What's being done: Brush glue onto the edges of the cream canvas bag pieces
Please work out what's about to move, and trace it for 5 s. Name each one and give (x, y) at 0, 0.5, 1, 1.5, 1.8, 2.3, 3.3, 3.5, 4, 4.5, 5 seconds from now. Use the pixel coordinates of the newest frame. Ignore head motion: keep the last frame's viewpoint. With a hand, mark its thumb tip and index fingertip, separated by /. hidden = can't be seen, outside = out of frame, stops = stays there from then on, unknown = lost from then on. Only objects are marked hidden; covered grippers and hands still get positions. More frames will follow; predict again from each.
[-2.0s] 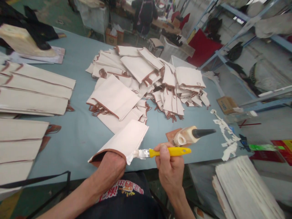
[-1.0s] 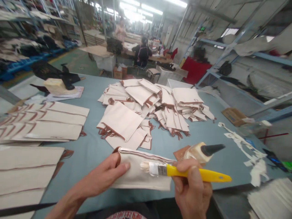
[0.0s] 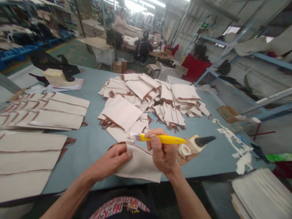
yellow-handled glue brush: (155, 139) (160, 156) (155, 154) (169, 146) (168, 136) (165, 169) (163, 159) (174, 157) (158, 151) (169, 139) (168, 164)
cream canvas bag piece with brown trim: (138, 163) (141, 175) (141, 176) (144, 162) (147, 160) (131, 167) (142, 171) (144, 171) (140, 165) (144, 159) (133, 169)
left hand: (138, 158)/(134, 160) (139, 165)/(138, 164) (137, 163)/(139, 160) (134, 160)/(139, 164) (137, 171)/(138, 180) (132, 174)/(130, 184) (141, 160)/(144, 162) (138, 158)/(142, 160) (139, 157)/(143, 157) (132, 168)/(130, 177) (127, 171)/(122, 180)
right hand: (153, 136)/(146, 140) (155, 153)/(146, 154) (161, 151)/(151, 151) (165, 143)/(158, 139) (170, 133)/(163, 132) (164, 165)/(155, 171) (161, 158)/(151, 160) (174, 156)/(162, 158) (156, 147)/(150, 144) (168, 135)/(162, 135) (168, 160)/(159, 164)

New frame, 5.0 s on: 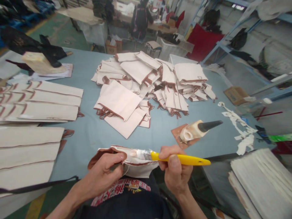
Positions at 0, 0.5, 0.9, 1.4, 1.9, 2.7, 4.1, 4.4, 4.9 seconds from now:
yellow-handled glue brush: (168, 158) (163, 159) (155, 149) (161, 136) (170, 142) (159, 149) (164, 162) (168, 157) (172, 168)
cream canvas bag piece with brown trim: (130, 161) (128, 156) (129, 150) (135, 144) (141, 153) (135, 167) (135, 165) (135, 165) (140, 167)
left hand: (124, 163)/(119, 173) (128, 162)/(126, 172) (124, 155)/(125, 167) (129, 147)/(131, 158) (134, 145)/(133, 153) (132, 157)/(133, 160) (126, 173)/(123, 186) (126, 167)/(126, 181) (133, 163)/(137, 167)
right hand: (168, 154)/(158, 158) (162, 154)/(152, 159) (161, 142)/(150, 148) (170, 134)/(158, 138) (176, 135)/(163, 141) (155, 148)/(147, 143) (170, 153)/(157, 161) (172, 151)/(159, 158) (171, 160)/(160, 163)

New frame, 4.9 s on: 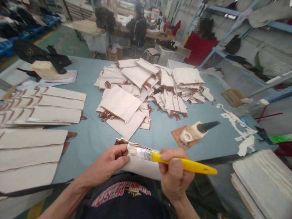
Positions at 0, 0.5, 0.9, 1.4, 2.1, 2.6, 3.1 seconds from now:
yellow-handled glue brush: (170, 160) (162, 145) (162, 157) (166, 158) (178, 145) (161, 142) (162, 136)
cream canvas bag piece with brown trim: (141, 162) (142, 162) (139, 161) (140, 156) (134, 143) (134, 139) (133, 136)
left hand: (135, 158)/(138, 162) (136, 159)/(142, 154) (134, 154)/(140, 152) (136, 151)/(140, 151) (132, 153)/(139, 158) (130, 152)/(137, 157) (129, 148)/(133, 156)
right hand: (168, 153)/(159, 156) (167, 147)/(157, 148) (158, 158)/(150, 156) (164, 160)/(155, 156) (172, 139)/(164, 145) (164, 130)/(157, 142) (166, 125)/(160, 136)

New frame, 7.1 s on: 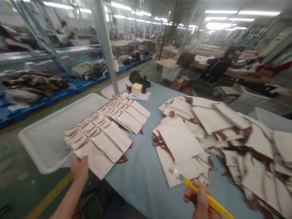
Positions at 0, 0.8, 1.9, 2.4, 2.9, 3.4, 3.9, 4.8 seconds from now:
yellow-handled glue brush: (198, 192) outside outside outside hidden outside outside hidden
cream canvas bag piece with brown trim: (97, 157) (125, 138) stops
cream canvas bag piece with brown trim: hidden hidden (199, 175) (206, 179) (206, 179) (220, 210) outside outside
cream canvas bag piece with brown trim: (179, 140) (186, 138) (180, 153) (174, 154) stops
left hand: (88, 154)/(83, 150) (176, 146)/(174, 145) (174, 162)/(174, 161) (196, 200)/(199, 209) (199, 195)/(196, 195) unknown
right hand: (201, 189)/(192, 184) outside outside outside unknown

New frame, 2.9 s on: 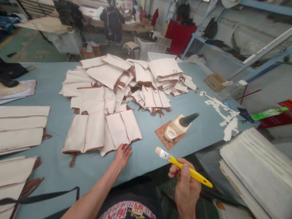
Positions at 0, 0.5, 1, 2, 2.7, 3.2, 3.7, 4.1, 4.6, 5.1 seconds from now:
yellow-handled glue brush: (182, 167) (164, 153) (135, 147) hidden (139, 140) (121, 150) (121, 152) (120, 154) (123, 155) (132, 151)
cream canvas bag piece with brown trim: (123, 127) (121, 141) (115, 174) (123, 157) (110, 169) (102, 164) (102, 171) (104, 174) (104, 168) (97, 157)
right hand: (184, 163)/(176, 161) (154, 154)/(151, 151) (126, 150)/(125, 147) unknown

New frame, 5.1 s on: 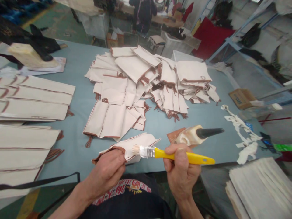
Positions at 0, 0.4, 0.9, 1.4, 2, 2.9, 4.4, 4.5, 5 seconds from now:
yellow-handled glue brush: (172, 155) (170, 159) (157, 158) (169, 157) (144, 173) (135, 147) hidden outside outside
cream canvas bag piece with brown trim: (130, 149) (132, 149) (134, 148) (134, 150) (123, 159) (101, 185) (102, 205) (96, 207) (97, 184)
left hand: (122, 159)/(124, 173) (126, 161)/(133, 170) (127, 161)/(131, 172) (126, 164)/(128, 177) (112, 176)/(117, 189) outside/(102, 203) (98, 201)/(98, 210) (96, 203)/(97, 215) (94, 202)/outside
right hand: (177, 147)/(163, 154) (172, 148)/(162, 161) (167, 142)/(157, 157) (172, 144)/(163, 158) (157, 151)/(149, 164) (133, 147)/(126, 141) unknown

